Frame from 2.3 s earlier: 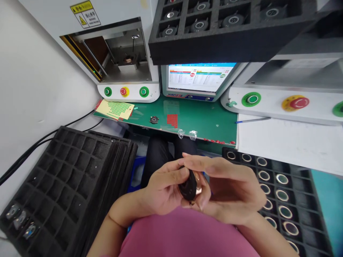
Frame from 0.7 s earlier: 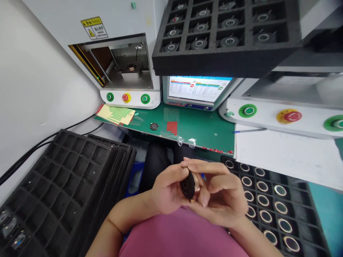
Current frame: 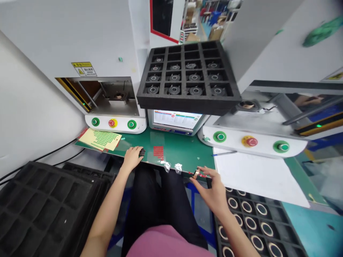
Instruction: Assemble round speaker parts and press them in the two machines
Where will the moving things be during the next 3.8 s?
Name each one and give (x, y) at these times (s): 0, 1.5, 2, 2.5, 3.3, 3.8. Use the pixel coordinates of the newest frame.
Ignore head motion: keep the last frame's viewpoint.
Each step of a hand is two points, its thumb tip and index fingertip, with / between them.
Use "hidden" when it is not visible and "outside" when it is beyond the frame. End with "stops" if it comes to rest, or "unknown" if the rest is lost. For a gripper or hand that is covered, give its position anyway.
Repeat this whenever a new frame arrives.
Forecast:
round gold-rimmed black part: (197, 173) (184, 149) stops
round gold-rimmed black part: (141, 152) (171, 146) (171, 146) (171, 146) (171, 146) (169, 140)
round gold-rimmed black part: (247, 105) (247, 105) (247, 105) (240, 126) (228, 165) (233, 162)
left hand: (143, 155)/(144, 149) (123, 106)/(119, 104) unknown
right hand: (193, 176)/(202, 175) (224, 147)/(223, 148) (252, 100)/(254, 100) unknown

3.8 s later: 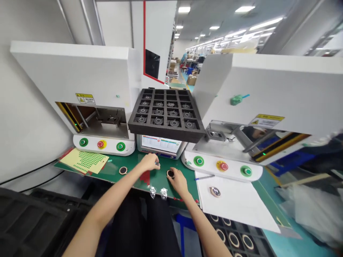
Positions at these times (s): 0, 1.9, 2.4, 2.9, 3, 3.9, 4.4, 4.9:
round gold-rimmed black part: (170, 173) hidden hidden hidden (214, 129) (220, 136) (220, 136) hidden
round gold-rimmed black part: (157, 163) hidden hidden hidden hidden (112, 121) (112, 121) hidden
round gold-rimmed black part: (123, 171) (123, 171) (123, 171) (123, 171) (123, 171) (124, 166) (144, 194) (150, 226)

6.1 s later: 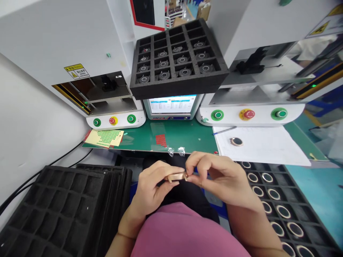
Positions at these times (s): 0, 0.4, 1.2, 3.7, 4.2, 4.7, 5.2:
round gold-rimmed black part: (176, 176) (173, 173) (169, 172) (150, 38) (153, 40) (156, 42) (159, 44)
round gold-rimmed black part: (236, 141) (236, 141) (236, 141) (236, 141) (233, 134) (213, 154) (192, 169)
left hand: (179, 181)/(185, 172) (174, 177)/(180, 169) (169, 175)/(175, 166) (154, 40)/(148, 37) (180, 65)/(188, 56) (222, 164)/(235, 177) (206, 174)/(209, 169)
right hand: (186, 176)/(204, 186) (184, 174)/(192, 182) (183, 169)/(190, 172) (178, 168)/(179, 167) (237, 128)/(242, 126) (230, 156)/(244, 132) (228, 178)/(269, 172)

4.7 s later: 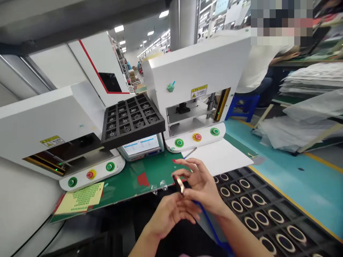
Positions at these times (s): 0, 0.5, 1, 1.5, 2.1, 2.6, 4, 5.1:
round gold-rimmed black part: (179, 184) (160, 204) (162, 209) (166, 213) (158, 222) (153, 216) (132, 200) (150, 201)
clear protective film: (163, 186) (163, 186) (163, 186) (163, 186) (163, 186) (163, 186) (163, 186) (158, 205)
left hand: (175, 192)/(192, 201) (161, 206)/(164, 201) (165, 215)/(164, 201) (169, 219)/(170, 206) (159, 227)/(160, 217) (152, 218)/(153, 212) (130, 197)/(131, 198) (143, 195)/(154, 194)
right hand: (177, 184)/(183, 161) (174, 204)/(182, 190) (175, 207)/(179, 191) (175, 207)/(167, 194) (168, 218)/(159, 205) (165, 213)/(155, 213) (166, 186)/(167, 179) (159, 197)/(161, 181)

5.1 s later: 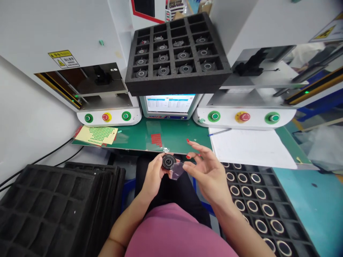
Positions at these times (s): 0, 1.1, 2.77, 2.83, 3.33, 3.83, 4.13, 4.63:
round gold-rimmed black part: (168, 161) (171, 163) (267, 179) (255, 169) stops
left hand: (164, 155)/(173, 156) (175, 163)/(175, 156) (154, 175)/(153, 175) (153, 177)/(153, 176) (147, 184)/(147, 181) (90, 228)/(97, 218) outside outside
right hand: (184, 164)/(192, 148) (182, 162)/(194, 152) (268, 170)/(274, 172) (268, 178)/(274, 180) (234, 186)/(236, 187) (175, 187)/(177, 180) (173, 183)/(170, 177) (173, 181)/(171, 176)

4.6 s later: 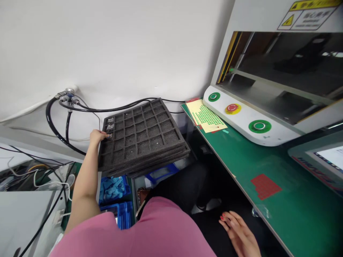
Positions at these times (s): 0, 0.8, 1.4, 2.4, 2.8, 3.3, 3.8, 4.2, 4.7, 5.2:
clear protective film: (108, 136) (315, 226) (309, 230) (319, 234) (295, 240) (289, 225) (283, 238) stops
left hand: (113, 127)/(111, 127) (256, 196)/(264, 187) (275, 221)/(278, 190) (294, 220)/(282, 198) (305, 242)/(289, 234) (299, 227)/(295, 220) (273, 229)/(286, 220) (141, 136)/(142, 136) (107, 128)/(105, 128) (109, 124)/(106, 123)
right hand: (231, 219)/(230, 212) (306, 226)/outside (294, 227)/outside (330, 249)/outside (307, 253)/outside outside (260, 255)/outside (210, 213)/(212, 213) (210, 210)/(213, 210) (211, 210)/(213, 209)

